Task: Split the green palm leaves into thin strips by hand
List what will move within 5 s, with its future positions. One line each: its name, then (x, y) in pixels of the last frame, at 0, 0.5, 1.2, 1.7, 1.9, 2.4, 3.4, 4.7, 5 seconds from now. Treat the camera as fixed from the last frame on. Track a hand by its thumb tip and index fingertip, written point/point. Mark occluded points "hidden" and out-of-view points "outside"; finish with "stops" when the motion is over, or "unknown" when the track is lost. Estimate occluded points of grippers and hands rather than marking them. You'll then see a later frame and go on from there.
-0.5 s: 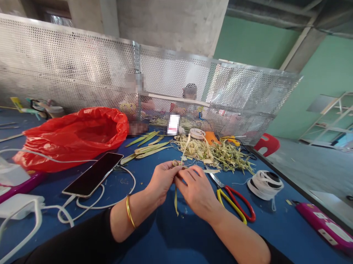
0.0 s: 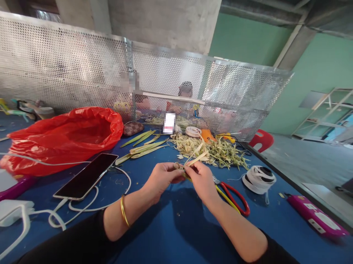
knotted green palm leaf strips: (182, 167) (178, 167) (177, 165) (181, 168) (180, 165) (176, 163) (182, 167) (179, 166) (179, 165)
left hand: (187, 171)/(187, 172) (181, 166)/(181, 165) (181, 166)/(182, 162) (188, 173)/(189, 168) (186, 169)/(185, 168) (181, 164)/(181, 164) (186, 169)/(187, 171) (183, 167)/(182, 167) (183, 166)/(179, 171)
right hand: (185, 166)/(184, 169) (184, 174)/(183, 177) (181, 172)/(175, 172) (186, 165)/(188, 171) (187, 164)/(187, 163) (183, 170)/(183, 174) (191, 163)/(190, 164) (192, 160)/(188, 162) (188, 164)/(190, 171)

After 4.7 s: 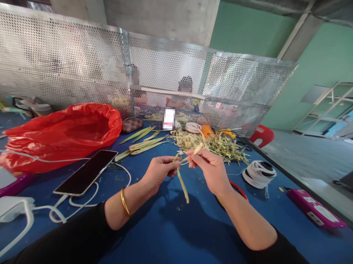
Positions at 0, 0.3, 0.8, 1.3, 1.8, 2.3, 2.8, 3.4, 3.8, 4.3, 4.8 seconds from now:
knotted green palm leaf strips: (178, 161) (179, 160) (181, 164) (185, 172) (190, 178) (186, 171) (181, 164) (175, 163) (172, 161) stops
left hand: (182, 163)/(182, 163) (182, 162)/(179, 166) (182, 168)/(184, 169) (186, 175)/(187, 179) (195, 186)/(193, 188) (192, 175)/(191, 183) (187, 165)/(185, 173) (181, 159)/(179, 166) (179, 159)/(179, 162) (180, 156)/(177, 162) (179, 155)/(177, 160)
right hand: (192, 155)/(188, 157) (188, 160)/(189, 167) (188, 162)/(187, 161) (188, 161)/(190, 166) (196, 150)/(198, 158) (195, 152)/(194, 148) (195, 152)/(193, 155) (179, 169)/(184, 179) (180, 169)/(175, 167) (171, 190)/(170, 190) (171, 184)/(167, 184)

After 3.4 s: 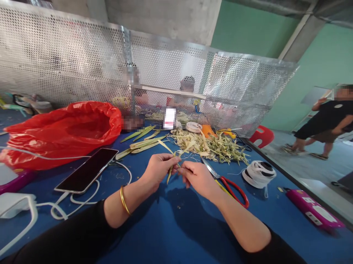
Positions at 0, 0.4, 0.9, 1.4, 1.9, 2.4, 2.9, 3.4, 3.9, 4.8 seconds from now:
knotted green palm leaf strips: (176, 161) (173, 160) (173, 160) (173, 160) (176, 164) (180, 162) (176, 160) (180, 160) (178, 158) (184, 167)
left hand: (182, 158)/(180, 165) (180, 158)/(180, 161) (180, 155)/(178, 161) (180, 154)/(177, 159) (184, 158)/(180, 165) (186, 160)/(185, 166) (182, 159)/(181, 159) (184, 159)/(181, 164) (180, 155)/(178, 160) (191, 165)/(186, 172)
right hand: (180, 167)/(184, 178) (181, 168)/(176, 166) (172, 188)/(170, 188) (172, 183)/(168, 183) (172, 174)/(171, 177) (178, 167)/(175, 178) (181, 168)/(181, 170) (184, 165)/(186, 174) (185, 165)/(188, 175) (188, 158)/(186, 164)

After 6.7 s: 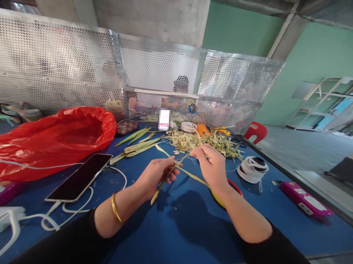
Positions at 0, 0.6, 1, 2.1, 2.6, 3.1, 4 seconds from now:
knotted green palm leaf strips: (176, 165) (176, 167) (180, 172) (175, 162) (173, 159) (171, 163) (172, 163)
left hand: (177, 157)/(181, 167) (180, 161)/(179, 170) (185, 171)/(182, 177) (179, 164)/(176, 160) (175, 160)/(176, 160) (174, 164)/(174, 164) (174, 160)/(174, 162)
right hand: (194, 149)/(192, 157) (182, 158)/(181, 165) (184, 158)/(183, 165) (175, 172)/(178, 181) (181, 162)/(180, 159) (178, 170)/(178, 179) (177, 171)/(176, 179)

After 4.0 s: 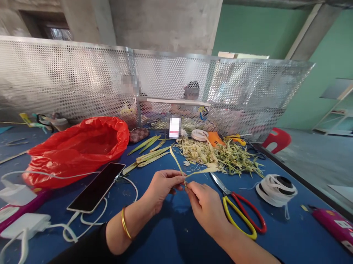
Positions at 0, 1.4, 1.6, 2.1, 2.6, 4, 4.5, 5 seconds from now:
left hand: (186, 177)/(186, 178) (188, 175)/(189, 179) (187, 176)/(186, 175) (190, 178)/(188, 176) (190, 180)/(189, 174) (188, 178)/(187, 177) (187, 172)/(187, 175) (192, 181)/(194, 184)
right hand: (189, 188)/(189, 198) (200, 179)/(198, 181) (189, 187)/(189, 189) (188, 187)/(187, 194) (189, 185)/(187, 192) (190, 189)/(187, 197) (196, 174)/(193, 180) (198, 174)/(196, 179)

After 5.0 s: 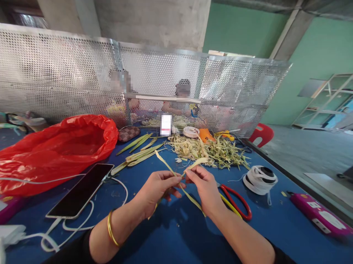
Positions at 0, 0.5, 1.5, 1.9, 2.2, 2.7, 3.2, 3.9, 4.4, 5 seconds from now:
knotted green palm leaf strips: (179, 180) (181, 184) (181, 189) (179, 185) (181, 188) (173, 169) (176, 173) (174, 172) (175, 177) (179, 186)
left hand: (182, 177)/(185, 180) (186, 187)/(187, 193) (188, 194)/(188, 200) (184, 181)/(182, 189) (188, 187)/(184, 196) (175, 170)/(177, 168) (178, 174)/(179, 170) (178, 174)/(179, 171) (177, 175)/(177, 175) (184, 184)/(183, 188)
right hand: (188, 170)/(187, 176) (186, 174)/(186, 178) (179, 181)/(181, 186) (186, 169)/(183, 177) (188, 167)/(184, 178) (186, 178)/(184, 183) (178, 183)/(180, 193) (183, 179)/(183, 188) (180, 188)/(181, 200) (185, 172)/(183, 178)

